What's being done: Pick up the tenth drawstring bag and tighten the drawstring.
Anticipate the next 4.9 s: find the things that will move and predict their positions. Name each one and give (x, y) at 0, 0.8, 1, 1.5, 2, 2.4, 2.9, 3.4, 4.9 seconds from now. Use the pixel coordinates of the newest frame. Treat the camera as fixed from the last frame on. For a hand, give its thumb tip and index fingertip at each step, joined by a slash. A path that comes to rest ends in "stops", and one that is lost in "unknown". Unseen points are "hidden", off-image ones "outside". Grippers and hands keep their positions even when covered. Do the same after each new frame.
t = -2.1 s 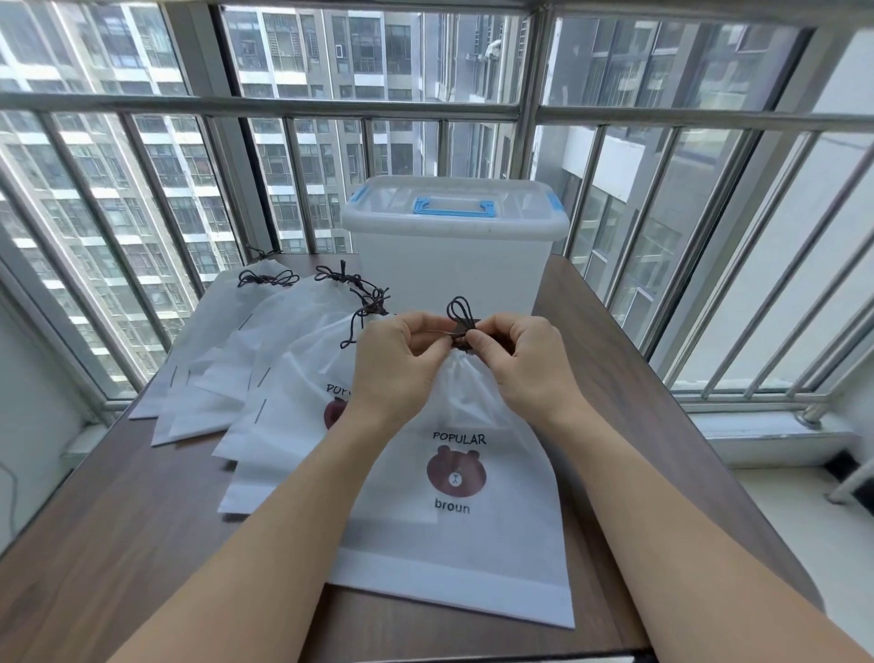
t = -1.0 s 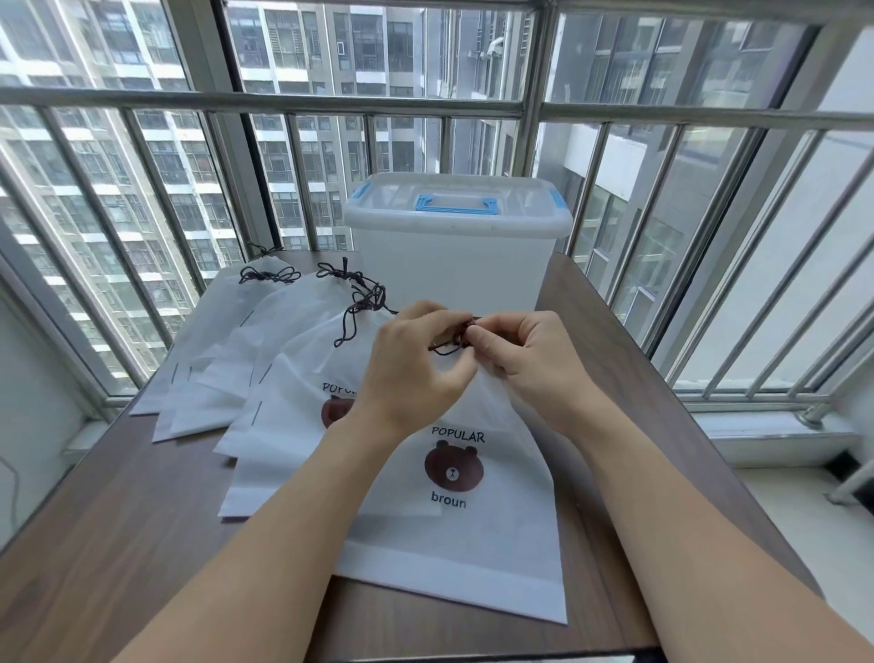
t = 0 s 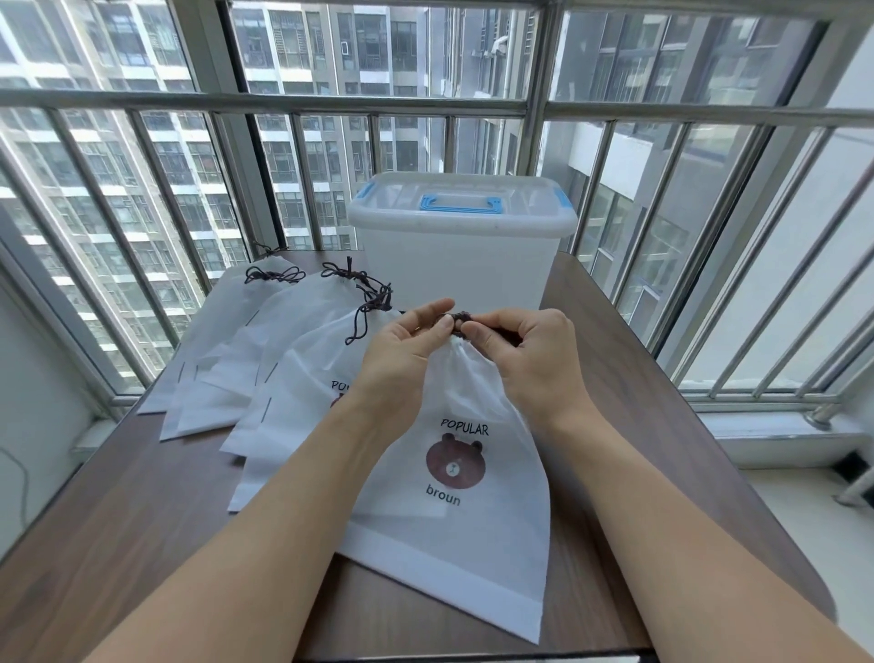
white drawstring bag with bear print: (452, 472) (449, 482) (444, 487) (443, 497) (446, 492) (444, 488) (457, 481) (439, 493) (450, 486)
left hand: (452, 324)/(455, 307) (465, 327)/(462, 308) (470, 333)/(466, 309) (468, 348)/(476, 330) (468, 340)/(468, 323) (469, 329)/(473, 319) (459, 326)/(468, 305) (476, 329)/(474, 326) (453, 340)/(455, 338)
right hand: (467, 326)/(463, 321) (480, 321)/(466, 332) (486, 325)/(465, 332) (483, 342)/(466, 346) (484, 340)/(468, 342) (479, 332)/(466, 339) (479, 329)/(473, 319) (486, 338)/(471, 345) (493, 335)/(477, 332)

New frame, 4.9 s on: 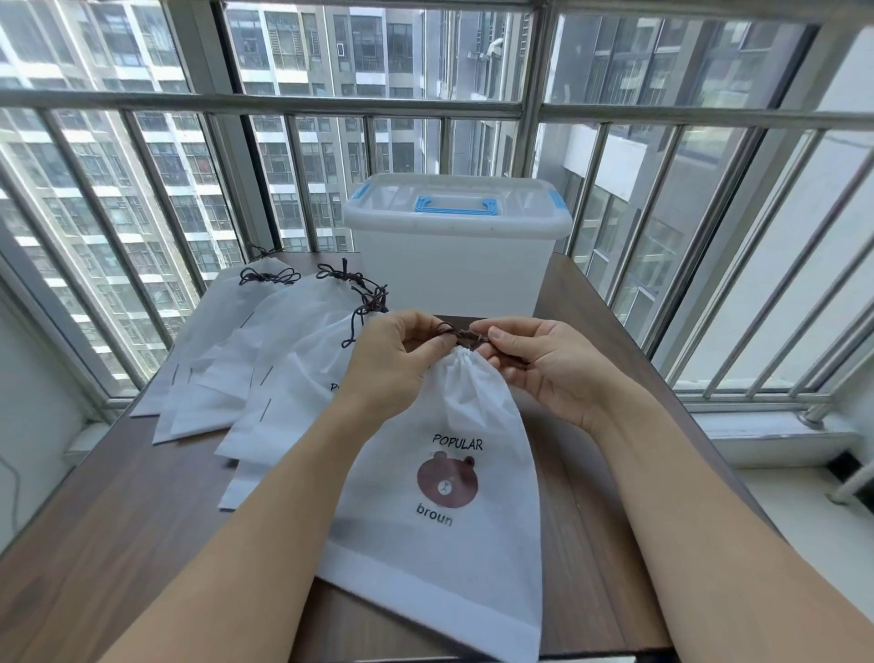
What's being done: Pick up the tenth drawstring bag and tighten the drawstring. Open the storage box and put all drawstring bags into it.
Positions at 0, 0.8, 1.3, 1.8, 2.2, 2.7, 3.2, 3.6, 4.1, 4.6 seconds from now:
white drawstring bag with bear print: (445, 488) (516, 456) (457, 409) (357, 416) stops
translucent plastic storage box: (453, 265) (453, 265) (453, 265) (453, 265) (473, 290) (477, 291) (486, 303) (487, 304) (424, 221) (422, 222)
box lid with blue handle: (456, 204) (456, 204) (456, 204) (456, 204) (476, 224) (479, 224) (488, 225) (496, 222) (628, 268) (536, 356)
left hand: (448, 342)/(450, 340) (425, 320)/(423, 322) (456, 333)/(451, 304) (380, 303)/(357, 233) (395, 186)/(361, 177) (389, 195)/(381, 222) (392, 246)/(408, 239) (399, 228)/(416, 207) (340, 218)/(338, 203) (284, 212)/(251, 229)
right hand: (488, 337)/(473, 333) (501, 333)/(490, 330) (493, 302)/(481, 304) (507, 256)/(516, 210) (524, 213)/(566, 218) (618, 256)/(600, 258) (457, 245)/(508, 243) (502, 154)/(529, 194) (634, 198)/(634, 238) (422, 300)/(473, 332)

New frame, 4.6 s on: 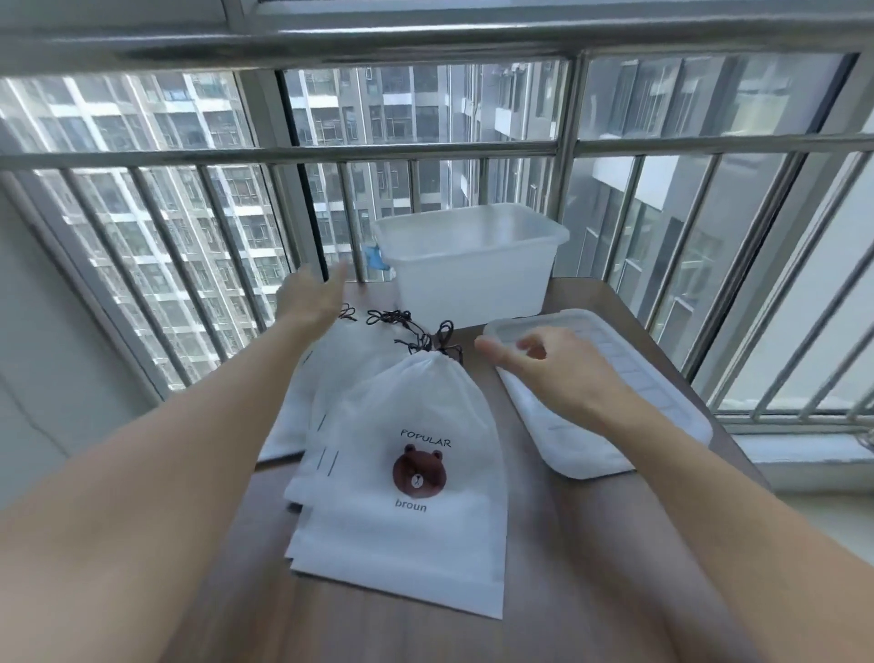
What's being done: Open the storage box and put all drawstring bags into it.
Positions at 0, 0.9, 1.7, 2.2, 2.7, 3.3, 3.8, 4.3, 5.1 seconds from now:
white drawstring bag with bear print: (417, 483) (399, 425) hidden hidden hidden hidden hidden hidden hidden
bunch of white drawstring bags: (341, 380) (392, 347) (421, 279) (434, 250) (429, 267) (448, 249) (448, 249) (448, 249) hidden
translucent plastic storage box: (472, 269) (472, 269) (462, 280) (446, 295) (446, 294) (455, 291) (448, 294) (441, 291) (510, 336)
box lid with blue handle: (597, 394) (597, 394) (597, 394) (597, 394) (597, 394) (597, 394) (594, 410) (670, 303) (508, 263)
left hand: (344, 257)/(312, 270) (389, 352)/(397, 334) (443, 284)/(425, 273) (414, 299)/(398, 285) (408, 294)/(386, 293) (450, 291)/(438, 273) (422, 273)/(430, 274) (399, 276)/(389, 288) (378, 227)/(380, 249)
right hand: (476, 343)/(521, 368) (391, 361)/(416, 342) unknown

